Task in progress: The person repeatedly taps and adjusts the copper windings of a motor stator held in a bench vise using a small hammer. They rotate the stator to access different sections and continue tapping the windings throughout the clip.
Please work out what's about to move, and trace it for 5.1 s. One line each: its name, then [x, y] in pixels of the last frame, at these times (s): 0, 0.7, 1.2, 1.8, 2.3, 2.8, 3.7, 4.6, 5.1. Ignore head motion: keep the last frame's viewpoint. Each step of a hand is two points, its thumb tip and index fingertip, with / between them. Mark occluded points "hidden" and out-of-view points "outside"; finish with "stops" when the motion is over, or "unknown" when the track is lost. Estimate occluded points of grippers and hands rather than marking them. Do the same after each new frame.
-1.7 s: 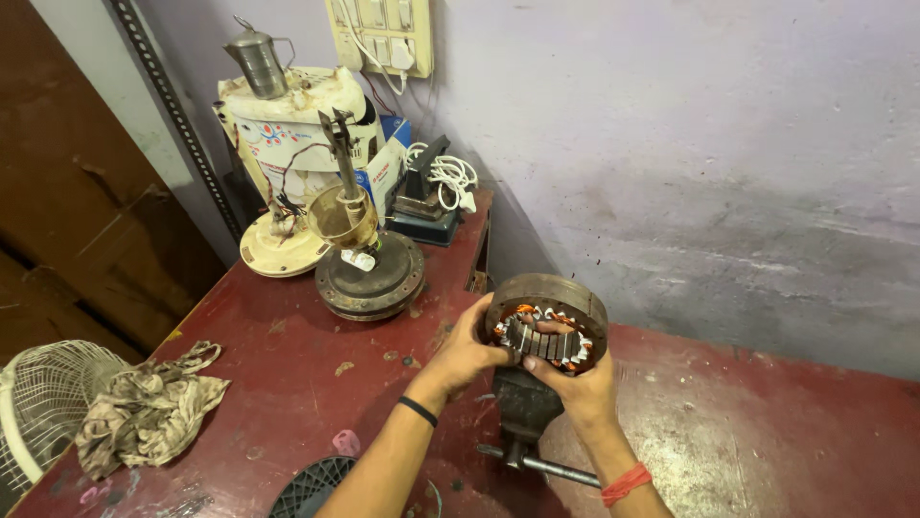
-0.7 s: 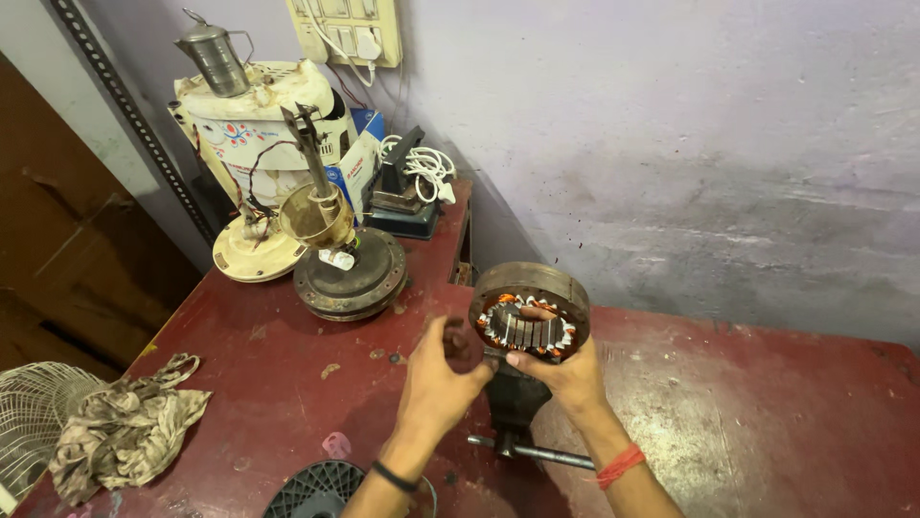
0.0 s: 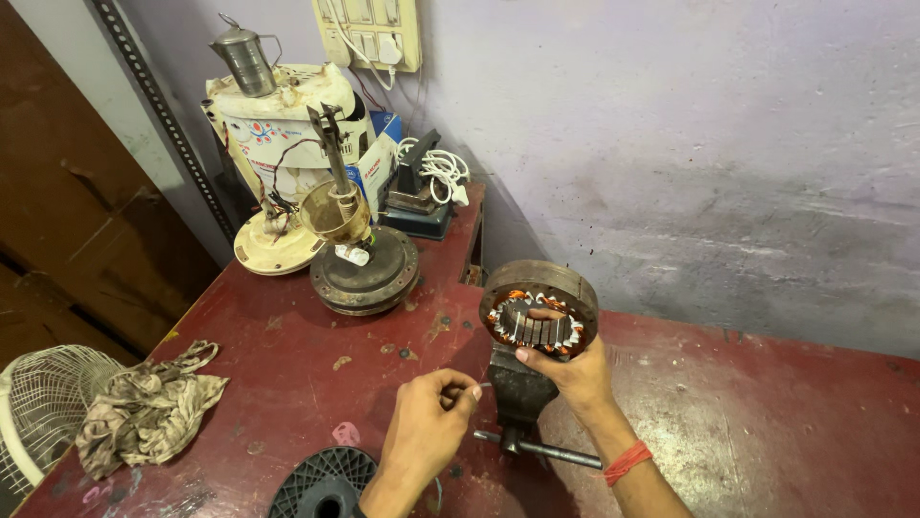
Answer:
black plastic spool of copper wire: [326, 492] [326, 492] [326, 492] [326, 492] [326, 492] [326, 492] [354, 493] [403, 364] [388, 389]
left hand: [473, 389]/[471, 394] [510, 350]/[519, 294] [505, 339]/[513, 281] [501, 342]/[513, 281] [502, 344]/[515, 291] [502, 347]/[517, 292] [341, 482]/[360, 424] [408, 397]/[326, 348] [312, 406]/[363, 387]
right hand: [519, 354]/[533, 316] [518, 353]/[531, 317] [518, 347]/[537, 308] [516, 341]/[534, 307] [518, 345]/[535, 310] [519, 348]/[536, 313] [568, 511]/[573, 486] [435, 509]/[424, 454] [433, 478]/[439, 464]

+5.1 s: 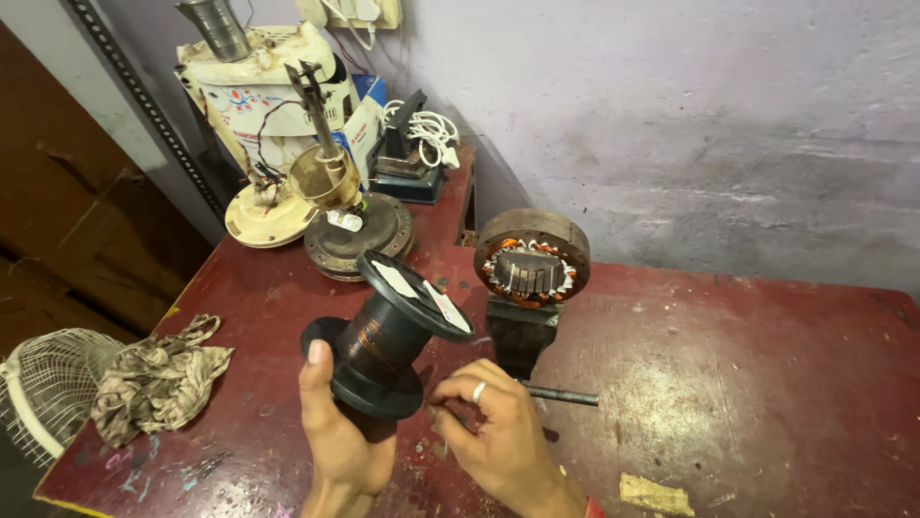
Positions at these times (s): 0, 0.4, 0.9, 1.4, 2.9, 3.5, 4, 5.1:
black plastic spool of copper wire: [385, 338] [377, 382] [251, 396] [225, 422] [267, 447] stops
left hand: [314, 352]/[362, 336] [325, 390]/[328, 310] [139, 358]/[229, 317] [216, 390]/[223, 335] [493, 291]/[501, 239] [492, 289]/[499, 248] [491, 288]/[499, 239] [504, 324]/[465, 269]
right hand: [433, 412]/[438, 400] [501, 361]/[490, 358] [515, 364]/[508, 370] [590, 456]/[595, 460] [478, 301]/[491, 298] [522, 434]/[531, 409] [520, 299]/[579, 226] [518, 302]/[538, 252]

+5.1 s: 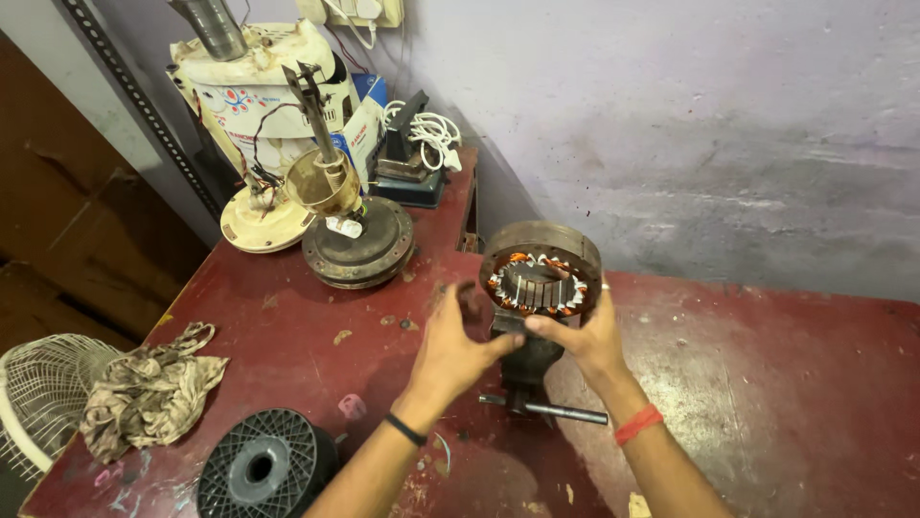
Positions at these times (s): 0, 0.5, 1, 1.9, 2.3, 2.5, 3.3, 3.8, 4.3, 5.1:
left hand: [518, 344]/[477, 285] [498, 390]/[496, 379] [503, 418]/[505, 414] [499, 355]/[494, 366] [514, 302]/[507, 323] [518, 298]/[513, 321] [532, 290]/[530, 307] [482, 429]/[457, 402] [413, 477]/[402, 448] [517, 364]/[527, 316]
right hand: [533, 321]/[555, 269] [522, 366]/[521, 338] [511, 342]/[521, 324] [511, 335]/[520, 329] [531, 332]/[540, 327] [586, 336]/[587, 330] [614, 222]/[563, 284] [613, 235]/[556, 276] [615, 233]/[557, 268] [622, 235]/[558, 263]

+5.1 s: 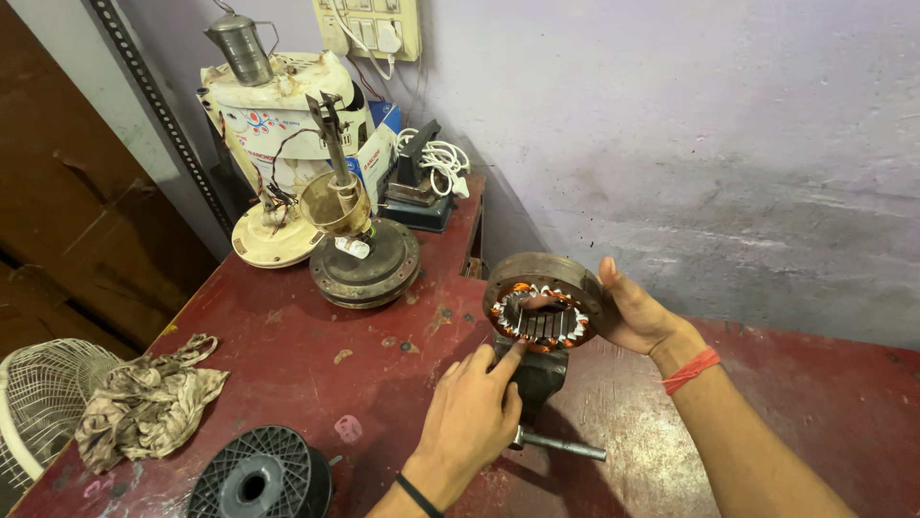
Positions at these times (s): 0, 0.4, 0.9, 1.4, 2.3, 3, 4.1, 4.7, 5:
left hand: [511, 388]/[522, 341] [505, 394]/[516, 343] [518, 361]/[507, 338] [501, 335]/[483, 344] [517, 340]/[506, 356] [514, 335]/[503, 353] [503, 338]/[486, 365] [505, 343]/[493, 370] [502, 346]/[492, 370]
right hand: [618, 264]/[554, 288] [611, 261]/[560, 287] [604, 265]/[558, 288] [606, 266]/[553, 283] [611, 278]/[551, 286] [558, 267]/[547, 279] [564, 261]/[539, 272] [520, 347]/[589, 275] [519, 342]/[538, 305]

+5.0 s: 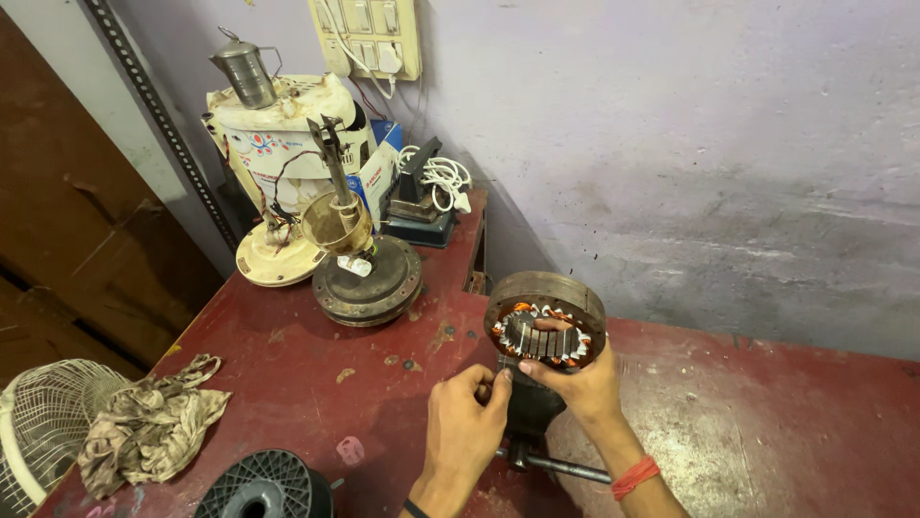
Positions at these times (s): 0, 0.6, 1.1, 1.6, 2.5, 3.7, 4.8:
left hand: [505, 371]/[496, 396] [512, 369]/[500, 396] [505, 378]/[485, 381] [520, 363]/[514, 296] [508, 364]/[516, 297] [506, 360]/[519, 316] [513, 364]/[521, 314]
right hand: [523, 366]/[541, 327] [525, 366]/[536, 328] [525, 370]/[536, 332] [528, 366]/[535, 324] [526, 365]/[534, 329] [474, 384]/[496, 387] outside

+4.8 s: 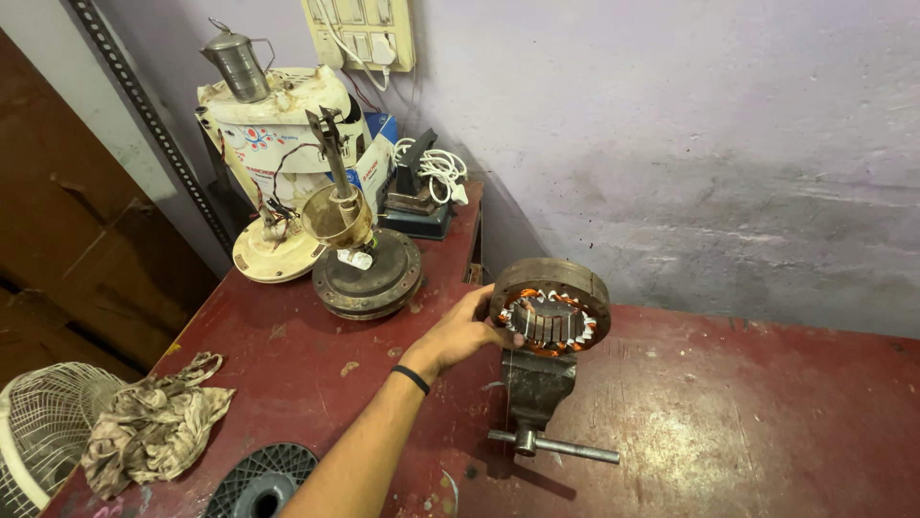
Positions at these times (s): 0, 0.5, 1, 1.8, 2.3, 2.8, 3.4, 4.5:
left hand: [522, 346]/[528, 297] [519, 352]/[524, 298] [526, 389]/[477, 314] [494, 477]/[503, 482] [525, 339]/[520, 357] [524, 323]/[525, 344] [528, 336]/[523, 343] [523, 342]/[512, 356]
right hand: [499, 510]/[502, 510] [523, 517]/[527, 511] [586, 431]/[592, 410] [512, 375]/[516, 363] [539, 370]/[544, 362] [665, 268]/[608, 296] [619, 248]/[558, 310] [598, 263]/[552, 281]

